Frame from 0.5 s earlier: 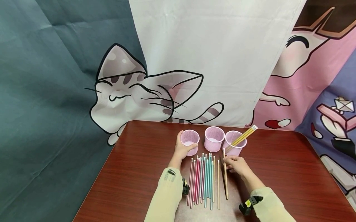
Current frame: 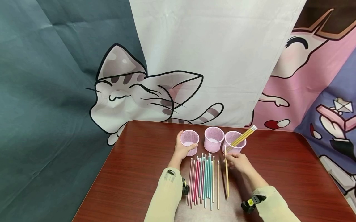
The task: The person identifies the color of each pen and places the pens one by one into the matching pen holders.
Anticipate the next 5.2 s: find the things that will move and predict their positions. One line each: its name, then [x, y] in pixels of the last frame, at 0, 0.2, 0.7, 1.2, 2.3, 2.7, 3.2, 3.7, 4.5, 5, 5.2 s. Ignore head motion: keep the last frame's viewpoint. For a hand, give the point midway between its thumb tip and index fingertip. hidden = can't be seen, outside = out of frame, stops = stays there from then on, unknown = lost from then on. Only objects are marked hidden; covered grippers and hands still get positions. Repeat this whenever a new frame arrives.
yellow pencil: [227, 171] [228, 169] [230, 163] [233, 154] [249, 129] [248, 132] [246, 139] [243, 141] [242, 141] hidden hidden
right hand: [226, 157] [227, 155] [230, 148] [235, 140] [256, 120] [256, 125] [256, 134] [252, 136] [252, 137] [233, 150] [228, 156]

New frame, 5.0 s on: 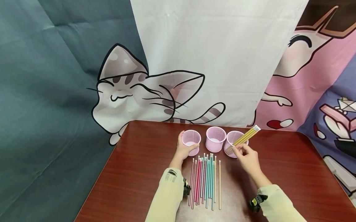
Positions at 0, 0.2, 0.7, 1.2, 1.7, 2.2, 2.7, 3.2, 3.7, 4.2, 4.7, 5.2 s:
yellow pencil: [220, 184] [220, 184] [220, 184] [220, 185] [220, 185] [222, 185] [223, 181] [224, 178] [226, 173] [228, 168] [229, 165] [231, 160]
right hand: [235, 150] [230, 156] [222, 168] [221, 175] [222, 176] [224, 175] [224, 172] [224, 168] [225, 163] [228, 159] [230, 156] [233, 151]

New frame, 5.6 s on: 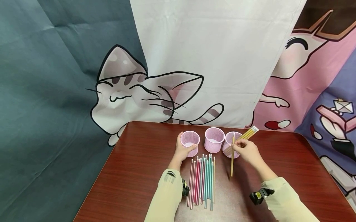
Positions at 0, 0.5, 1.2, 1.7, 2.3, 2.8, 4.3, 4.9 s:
yellow pencil: [233, 155] [235, 149] [239, 139] [244, 131] [245, 131] [244, 136] [243, 141] [244, 141]
right hand: [234, 146] [237, 141] [242, 132] [247, 125] [251, 125] [252, 132] [252, 137] [248, 138]

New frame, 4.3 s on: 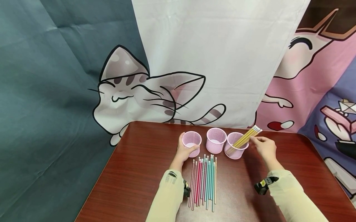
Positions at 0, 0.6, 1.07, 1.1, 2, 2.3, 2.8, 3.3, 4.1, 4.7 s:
yellow pencil: [216, 181] [216, 181] [216, 181] [216, 181] [216, 181] [216, 181] [216, 181] [219, 181] [223, 180] [227, 170]
right hand: [254, 138] [251, 139] [228, 157] [227, 159] [220, 172] [219, 171] [219, 171] [222, 172] [223, 171] [228, 158]

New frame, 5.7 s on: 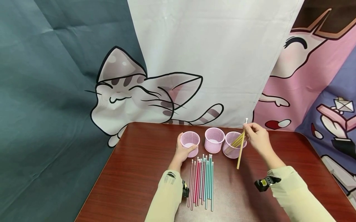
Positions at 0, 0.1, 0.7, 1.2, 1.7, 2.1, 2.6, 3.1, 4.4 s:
yellow pencil: [243, 144] [244, 142] [250, 128] [249, 133] [246, 138] [245, 141] [244, 141] [243, 141] hidden
right hand: [245, 127] [247, 125] [263, 113] [263, 120] [260, 128] [260, 131] [259, 133] [255, 132] [248, 140]

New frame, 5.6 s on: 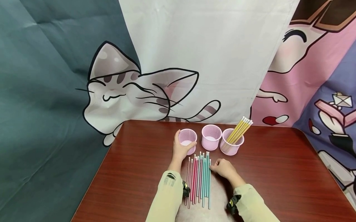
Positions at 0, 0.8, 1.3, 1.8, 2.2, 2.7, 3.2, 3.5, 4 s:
teal pencil: [210, 184] [212, 183] [214, 184] [218, 181] [223, 178] [222, 173] [222, 166] [222, 162] [223, 157]
right hand: [213, 169] [214, 169] [215, 170] [218, 167] [219, 162] [220, 156] [220, 150] [221, 147] [222, 141]

